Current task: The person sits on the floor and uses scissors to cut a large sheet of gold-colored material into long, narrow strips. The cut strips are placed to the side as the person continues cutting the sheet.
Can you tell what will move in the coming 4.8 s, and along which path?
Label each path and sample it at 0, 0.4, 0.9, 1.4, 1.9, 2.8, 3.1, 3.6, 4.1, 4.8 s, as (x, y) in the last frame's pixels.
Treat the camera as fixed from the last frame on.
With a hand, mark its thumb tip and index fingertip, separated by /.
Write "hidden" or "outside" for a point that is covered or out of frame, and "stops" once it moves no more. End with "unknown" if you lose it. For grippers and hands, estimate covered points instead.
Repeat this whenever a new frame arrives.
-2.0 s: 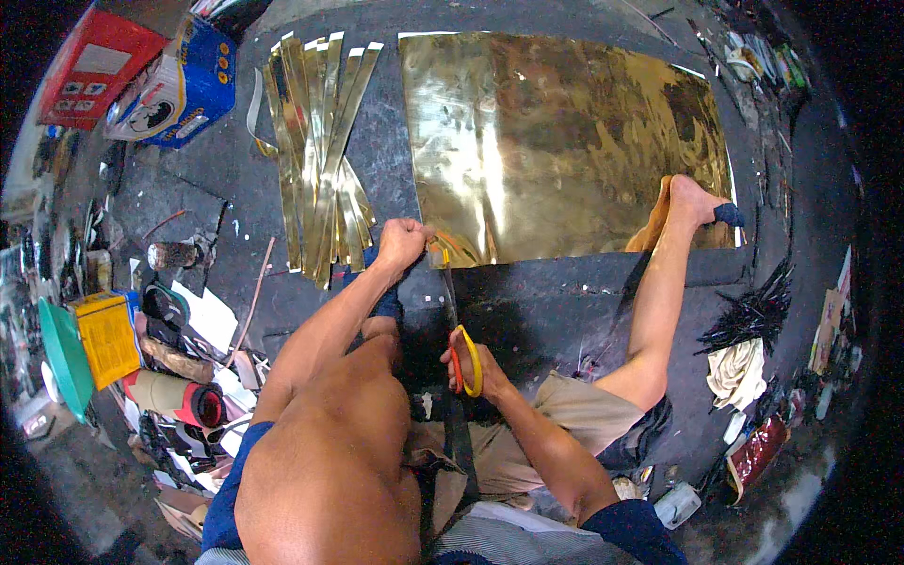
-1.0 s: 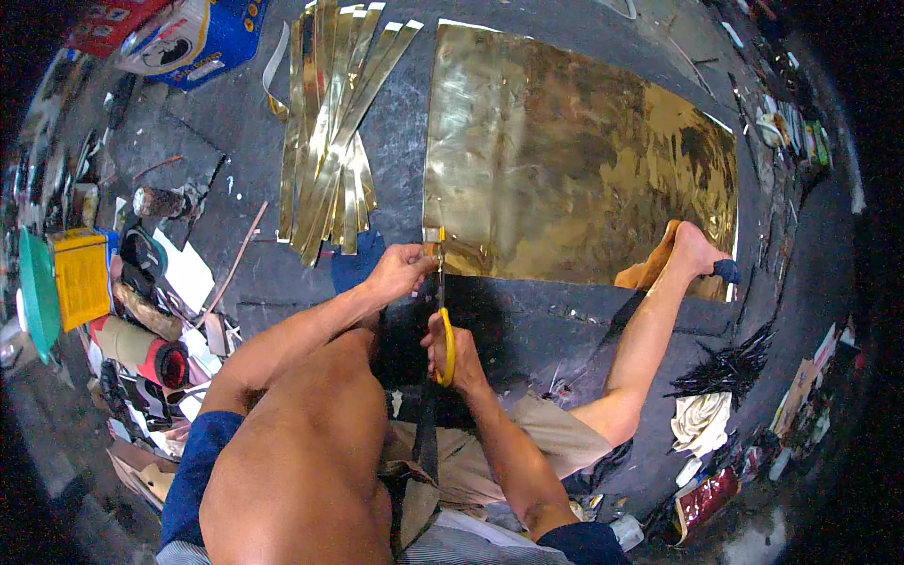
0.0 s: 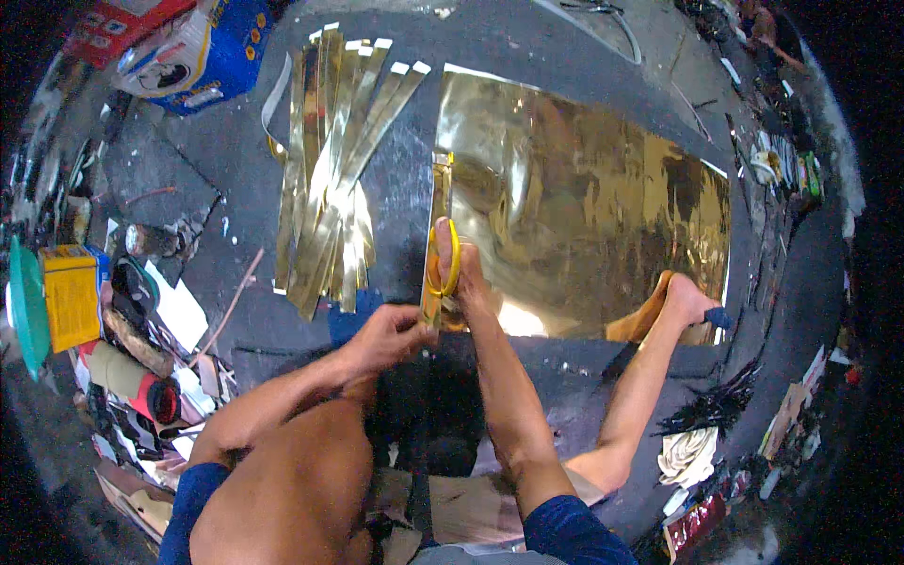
scissors with red and yellow handles: (446, 237) (465, 111) (502, 160) (474, 409) (457, 392) (457, 382) (457, 384) (459, 380) (462, 361) (467, 255)
large gold foil sheet: (582, 219) (595, 213) (602, 217) (604, 243) (605, 244) (601, 240) (601, 236) (598, 231) stops
long gold strip: (434, 247) (437, 207) (365, 161) stops
left hand: (435, 328)/(436, 339) (422, 350)/(428, 353) (327, 283)/(304, 254) (447, 286)/(440, 288) (449, 286)/(438, 300) (453, 321)/(438, 334) (454, 324)/(440, 335) (457, 324)/(449, 333) (459, 323)/(453, 333) (454, 332)/(452, 342)
right hand: (442, 226)/(436, 258) (462, 102)/(454, 138) (507, 144)/(487, 179) (487, 410)/(448, 427) (458, 390)/(436, 412) (447, 385)/(438, 403) (449, 385)/(439, 406) (458, 381)/(443, 405) (458, 362)/(447, 388) (461, 251)/(458, 280)

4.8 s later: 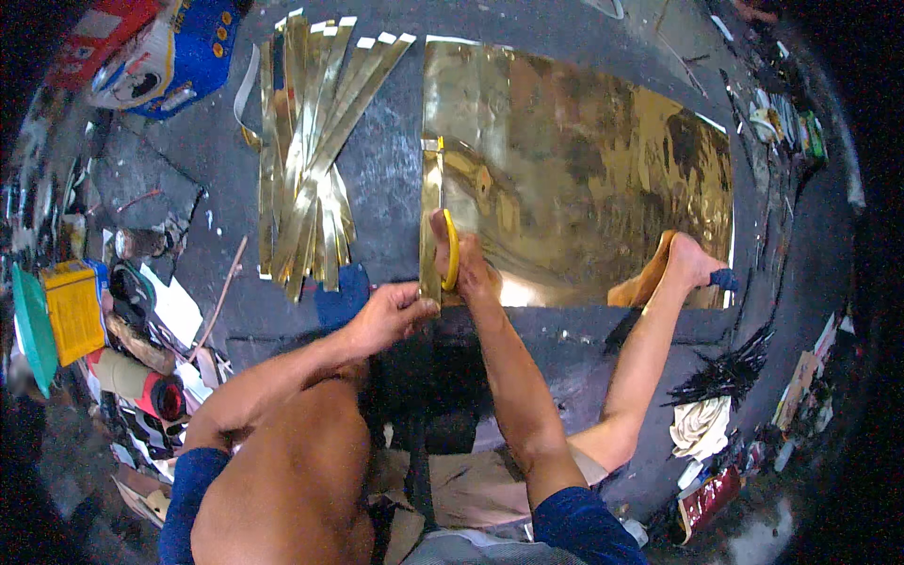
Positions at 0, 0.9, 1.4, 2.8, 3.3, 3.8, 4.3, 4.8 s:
scissors with red and yellow handles: (445, 223) (447, 57) (494, 275) (489, 379) (389, 383) (395, 343) (388, 338) (389, 335)
large gold foil sheet: (582, 179) (590, 173) (590, 173) (546, 164) (529, 157) (532, 153) (527, 154) (522, 153)
pile of gold strips: (307, 160) (307, 160) (315, 148) (264, 153) stops
long gold strip: (431, 212) (372, 152) (374, 148) hidden hidden hidden hidden hidden
left hand: (435, 304)/(435, 315) (353, 305)/(348, 299) (375, 208)/(399, 164) (388, 171)/(385, 181) (378, 227)/(372, 241) (379, 229)/(366, 245) (379, 270)/(380, 277) (381, 267)/(382, 280)
right hand: (437, 219)/(440, 251) (446, 42)/(436, 88) (531, 275)/(463, 297) (503, 383)/(459, 397) (394, 381)/(378, 407) (393, 343)/(381, 371) (380, 339)/(382, 369) (381, 334)/(384, 368)

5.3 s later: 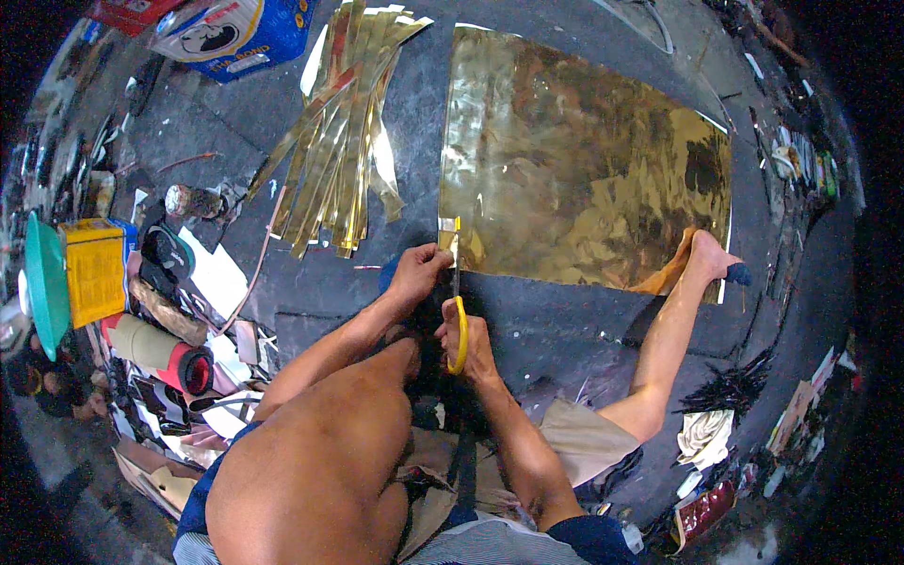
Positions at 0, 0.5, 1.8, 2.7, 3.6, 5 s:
scissors with red and yellow handles: (456, 307) (458, 253) (459, 60) (483, 360) (474, 327) (478, 233)
long gold strip: hidden (445, 208) (436, 140) (382, 139) stops
left hand: (449, 252)/(449, 265) (449, 246)/(451, 260) (422, 279)/(422, 287) (457, 229)/(451, 234) (469, 254)/(464, 263) (466, 255)/(466, 264)
right hand: (449, 302)/(444, 339) (455, 249)/(448, 281) (458, 45)/(450, 91) (496, 355)/(461, 379) (468, 327)/(456, 351) (464, 244)/(461, 260)

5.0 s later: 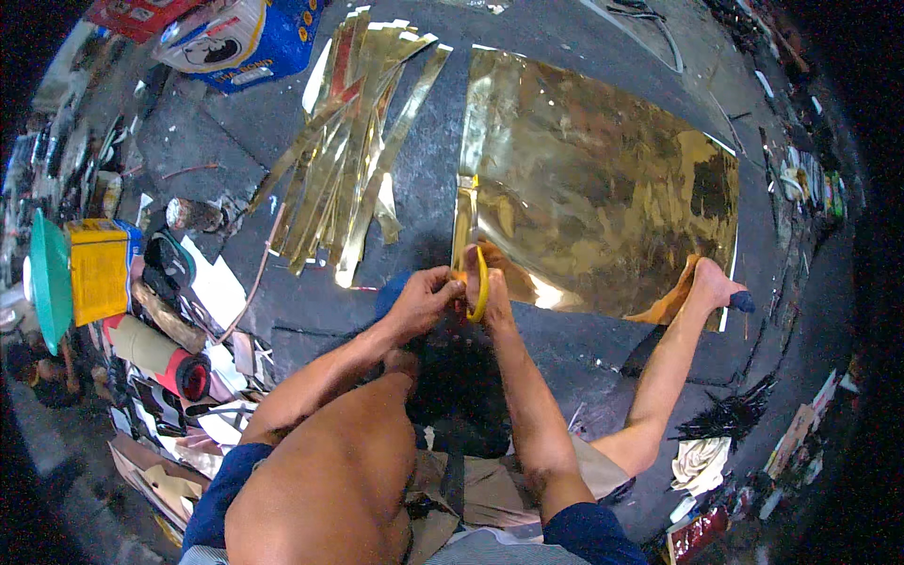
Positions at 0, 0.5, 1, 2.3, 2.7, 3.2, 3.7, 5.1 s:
scissors with red and yellow handles: (476, 257) (481, 127) (487, 71) (473, 369) (484, 358) (478, 350) (480, 337) (502, 80)
large gold foil sheet: (605, 189) (607, 185) (612, 187) (611, 207) (614, 208) (613, 203) (609, 202) (619, 191)
long gold strip: (462, 219) (460, 185) (452, 176) (383, 161) stops
left hand: (461, 282)/(461, 290) (455, 302)/(464, 300) (430, 315)/(433, 317) (467, 254)/(458, 266) (483, 283)/(474, 297) (477, 287)/(474, 296) (478, 284)/(478, 291) (426, 299)/(430, 301)
right hand: (462, 268)/(459, 284) (472, 112)/(466, 151) (484, 57)/(472, 106) (465, 370)/(452, 386) (485, 356)/(462, 382) (480, 354)/(461, 378) (471, 337)/(465, 363) (501, 61)/(487, 106)

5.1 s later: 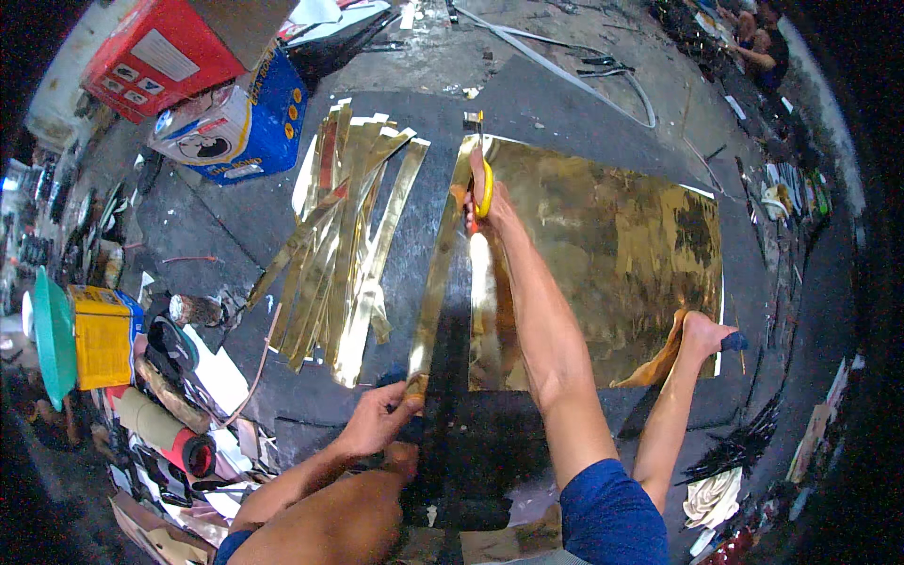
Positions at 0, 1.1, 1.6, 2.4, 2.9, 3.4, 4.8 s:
scissors with red and yellow handles: (482, 172) (486, 476) (492, 444) (490, 426) (492, 396) (494, 295) (513, 197)
long gold strip: (438, 271) (378, 264) (378, 264) (378, 264) (378, 264) (378, 264) hidden
long gold strip: hidden hidden hidden hidden (483, 359) (484, 315) (390, 254)
left hand: (419, 397)/(424, 397) (475, 351)/(468, 362) (483, 370)/(475, 381) (483, 384)/(482, 389) (486, 382)/(486, 386) (487, 398)/(486, 402) (347, 361)/(331, 342)
right hand: (479, 154)/(469, 200) (482, 476)/(468, 483) (483, 449)/(474, 463) (480, 432)/(469, 442) (493, 392)/(478, 421) (484, 286)/(482, 317) (524, 175)/(499, 211)

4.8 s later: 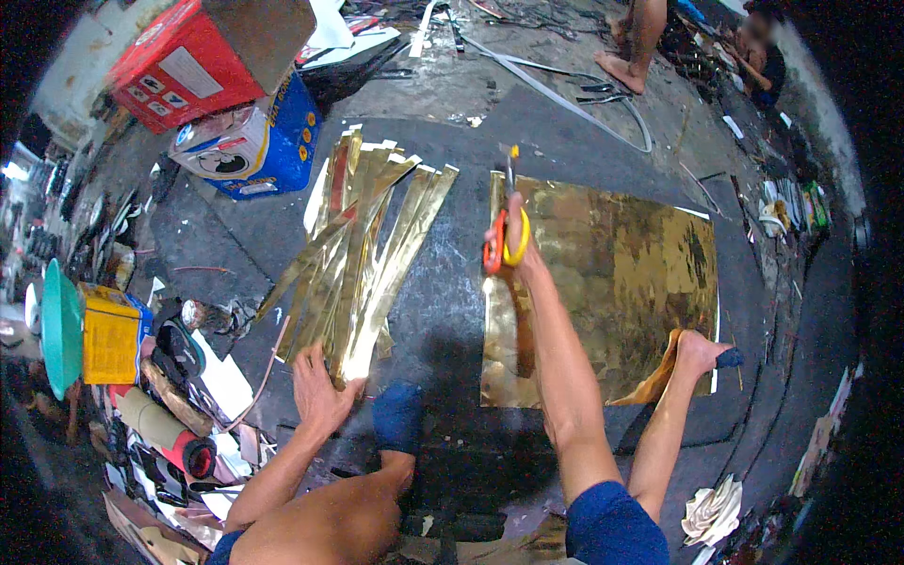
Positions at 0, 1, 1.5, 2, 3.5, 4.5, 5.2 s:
scissors with red and yellow handles: (508, 219) (528, 479) (453, 471) (453, 455) (462, 423) (482, 219) (494, 201)
large gold foil sheet: (603, 294) (601, 294) (579, 303) (582, 303) (573, 291) (585, 285) (572, 278)
long gold strip: hidden hidden hidden hidden hidden (459, 287) (383, 273)
left hand: (348, 372)/(333, 353) (490, 325)/(482, 329) (443, 357)/(439, 363) (449, 355)/(443, 356) (457, 375)/(457, 382) (454, 400)/(459, 402) (356, 368)/(338, 349)
right hand: (518, 198)/(495, 233) (554, 481)/(498, 492) (454, 471)/(439, 493) (460, 450)/(434, 473) (453, 418)/(448, 446) (477, 201)/(473, 234) (501, 176)/(488, 213)

